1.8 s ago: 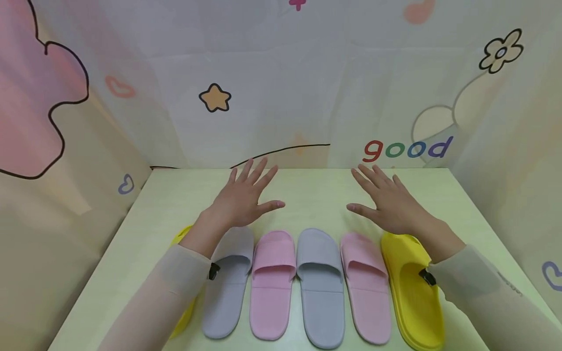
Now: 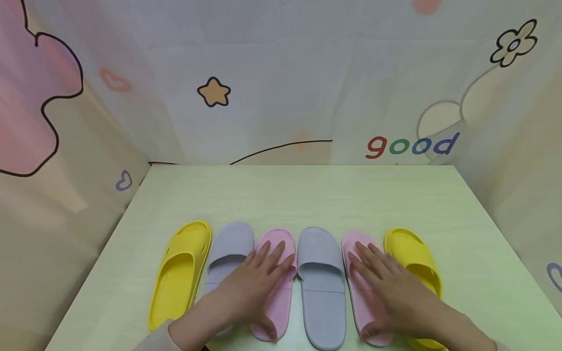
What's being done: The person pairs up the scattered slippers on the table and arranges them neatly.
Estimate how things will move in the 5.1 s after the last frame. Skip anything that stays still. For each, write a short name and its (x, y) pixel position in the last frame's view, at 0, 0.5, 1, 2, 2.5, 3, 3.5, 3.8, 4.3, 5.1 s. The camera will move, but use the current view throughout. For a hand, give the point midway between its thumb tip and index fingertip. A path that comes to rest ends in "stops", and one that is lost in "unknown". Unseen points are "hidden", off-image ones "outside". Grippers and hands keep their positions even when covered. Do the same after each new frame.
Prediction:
pink slipper: (273, 284) (274, 284) (275, 283) (275, 277) (275, 273) (275, 271) (276, 265) (277, 261) (277, 258) (279, 249)
pink slipper: (367, 287) (367, 287) (367, 287) (366, 280) (366, 276) (365, 273) (364, 268) (363, 265) hidden hidden
right hand: (350, 287) (353, 297) (356, 297) (355, 291) (354, 286) (353, 281) (354, 277) (352, 274) unknown

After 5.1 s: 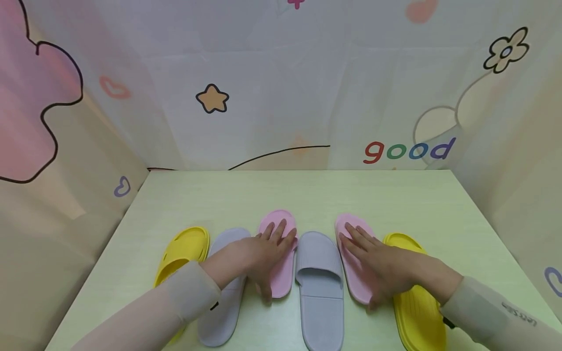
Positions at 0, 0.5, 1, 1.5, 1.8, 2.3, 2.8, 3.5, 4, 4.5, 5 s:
pink slipper: (277, 253) (278, 248) hidden hidden hidden (282, 232) (284, 227) (284, 223) (285, 220) (286, 217) (286, 214)
pink slipper: hidden hidden (354, 248) (351, 243) (351, 240) hidden hidden (346, 225) hidden hidden hidden

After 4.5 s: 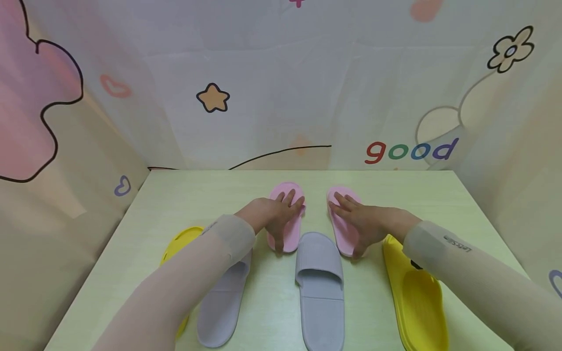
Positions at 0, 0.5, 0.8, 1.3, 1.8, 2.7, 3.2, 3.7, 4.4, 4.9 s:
pink slipper: (286, 217) (287, 214) (287, 212) (288, 210) (289, 208) (289, 205) stops
pink slipper: hidden hidden (344, 216) (343, 214) (341, 211) (339, 206) stops

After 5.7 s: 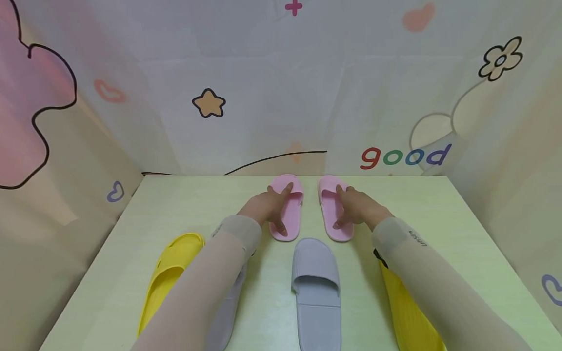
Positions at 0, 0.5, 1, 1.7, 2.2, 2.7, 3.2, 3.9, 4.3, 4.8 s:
pink slipper: (335, 209) (333, 207) (331, 208) (327, 207) (323, 207) stops
right hand: (334, 204) (332, 204) (330, 203) (325, 203) (322, 203) (319, 203) (319, 202) (320, 201) (318, 201) (312, 204)

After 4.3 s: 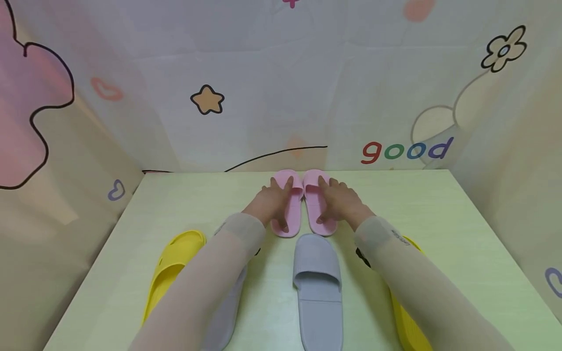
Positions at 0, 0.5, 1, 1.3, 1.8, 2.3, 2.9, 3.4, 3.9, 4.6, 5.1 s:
gray slipper: (319, 295) (319, 295) (319, 295) (319, 295) (319, 295) (319, 295) (318, 295) (318, 296) (316, 296) (306, 297) (300, 298)
left hand: (292, 200) (285, 201) (270, 209) (264, 222) (256, 245) (259, 264) (254, 278) (256, 279) stops
right hand: (319, 197) (313, 200) (312, 207) (315, 217) (310, 240) (306, 264) (307, 279) (308, 279) (306, 281) (297, 282) (292, 283)

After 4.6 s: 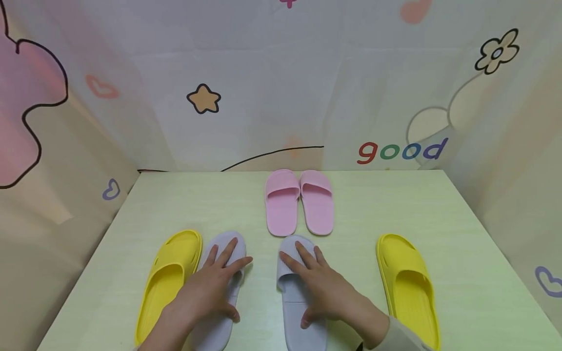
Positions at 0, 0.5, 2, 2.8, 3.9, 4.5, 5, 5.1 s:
gray slipper: (218, 292) (218, 293) (218, 293) (217, 294) (210, 292) (206, 291) stops
gray slipper: (302, 296) (296, 297) (275, 298) (266, 297) (258, 295) stops
left hand: (253, 281) (254, 282) (253, 280) (249, 277) (241, 275) (238, 272) (234, 277) (234, 282)
right hand: (293, 281) (288, 282) (266, 282) (259, 280) (251, 277) (247, 275) (248, 279) (248, 284)

